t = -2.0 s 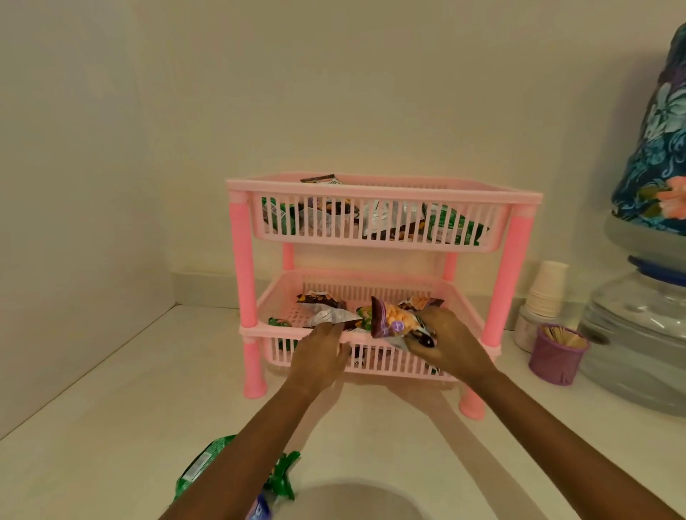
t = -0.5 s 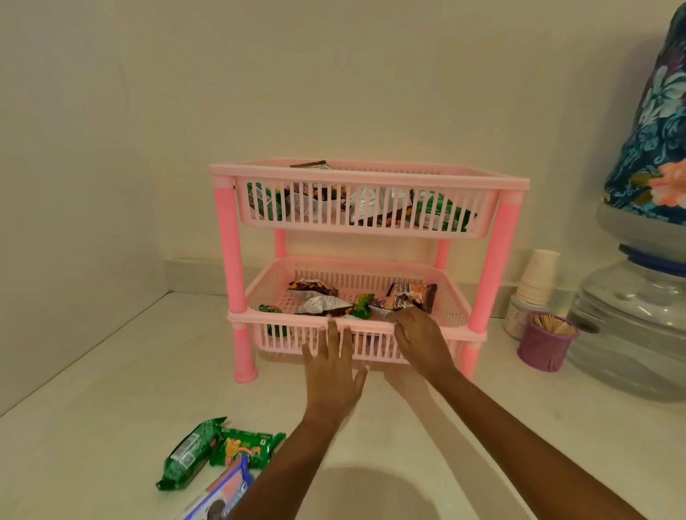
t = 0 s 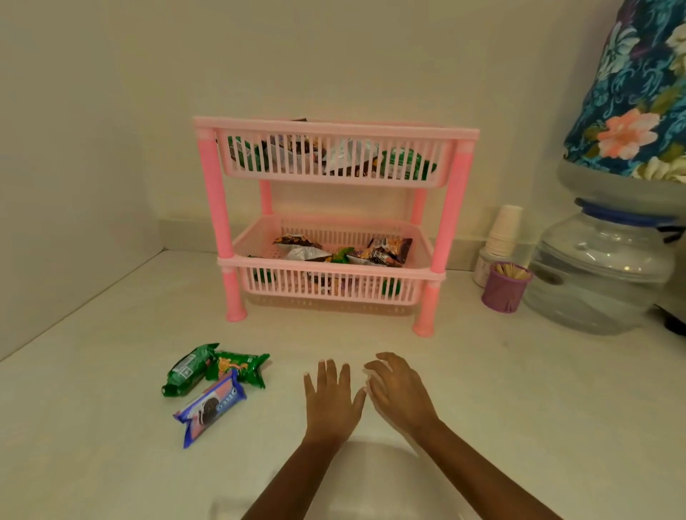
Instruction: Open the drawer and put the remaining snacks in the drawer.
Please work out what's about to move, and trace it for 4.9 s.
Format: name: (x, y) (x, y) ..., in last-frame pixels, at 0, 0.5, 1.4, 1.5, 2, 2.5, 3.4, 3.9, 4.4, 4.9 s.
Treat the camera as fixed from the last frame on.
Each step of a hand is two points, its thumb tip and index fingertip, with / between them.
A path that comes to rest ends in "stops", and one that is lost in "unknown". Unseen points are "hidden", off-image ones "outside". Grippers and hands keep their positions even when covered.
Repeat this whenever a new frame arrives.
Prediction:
left hand: (361, 385)/(343, 360) (369, 446)/(352, 411) outside outside outside outside outside outside outside (246, 429)/(232, 385)
right hand: (372, 373)/(365, 359) (397, 446)/(391, 416) outside outside outside outside unknown

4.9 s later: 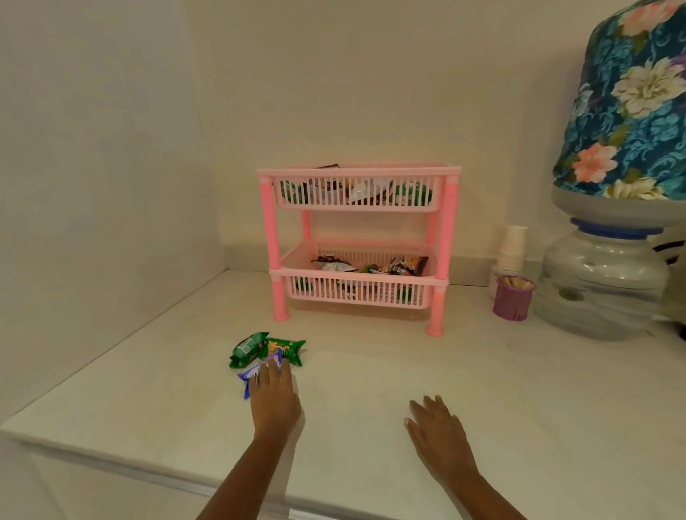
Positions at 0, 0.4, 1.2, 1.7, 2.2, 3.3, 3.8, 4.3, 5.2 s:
blue and pink Oreo packet: (260, 372) (269, 367) (502, 424) outside outside outside stops
green biscuit packet with orange print: (284, 350) (284, 350) (284, 350) (284, 350) (284, 350) (284, 350) (284, 350) (284, 350) (407, 359)
left hand: (288, 386)/(280, 355) (269, 379)/(259, 355) (511, 440)/(497, 410) outside outside (598, 504)/(570, 468) (430, 423)/(414, 394) (310, 359)/(317, 327) (408, 367)/(403, 337)
right hand: (409, 415)/(410, 395) (409, 413)/(411, 392) (500, 433)/(499, 418) outside outside outside (452, 434)/(451, 409) (432, 413)/(433, 390) (432, 404)/(440, 378)

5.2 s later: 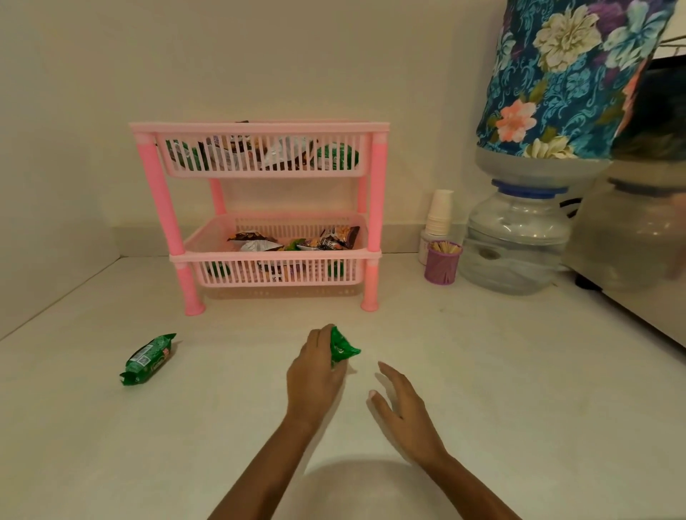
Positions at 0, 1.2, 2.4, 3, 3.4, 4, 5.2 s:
green biscuit packet with orange print: (340, 346) outside outside stops
green biscuit packet with white label: (148, 359) (148, 359) (148, 359) (148, 359) (148, 359) (154, 348) (432, 411)
left hand: (342, 355)/(334, 322) (561, 448)/(533, 410) (525, 449)/(509, 415) (353, 410)/(341, 380) (275, 393)/(261, 366) (155, 360)/(147, 333) (440, 423)/(436, 391)
right hand: (370, 391)/(376, 360) outside (566, 515)/outside (378, 408)/(384, 380) (310, 396)/(322, 370) (289, 384)/(299, 362) (425, 411)/(434, 382)

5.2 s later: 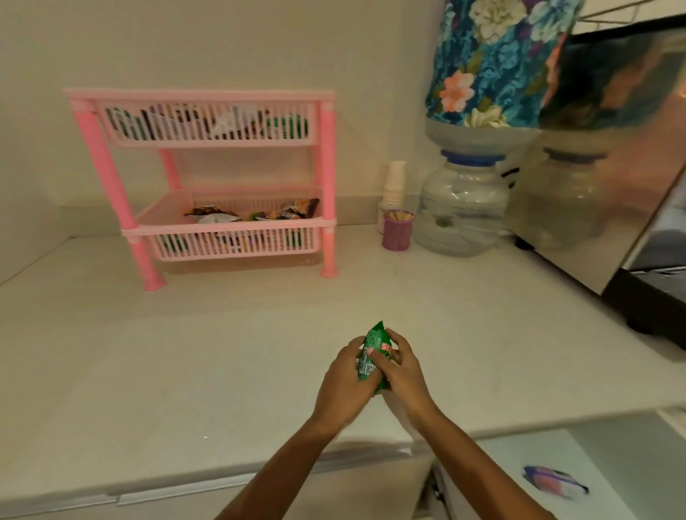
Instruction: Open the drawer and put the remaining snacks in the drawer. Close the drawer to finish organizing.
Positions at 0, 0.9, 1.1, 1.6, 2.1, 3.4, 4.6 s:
green biscuit packet with white label: (375, 353) (535, 481) (509, 479) (505, 490) (547, 501) outside hidden
white drawer with metal handle: (568, 474) (568, 474) (568, 474) (568, 474) (568, 474) outside (614, 482)
left hand: (380, 361)/(378, 335) (492, 385)/(486, 360) (493, 385)/(487, 361) (488, 387)/(481, 364) (510, 444)/(486, 404) outside/(551, 516) (528, 446)/(503, 407)
right hand: (368, 353)/(378, 329) (541, 491)/(509, 463) (517, 484)/(487, 461) (518, 497)/(486, 471) (563, 500)/(543, 484) outside (610, 433)/(592, 382)

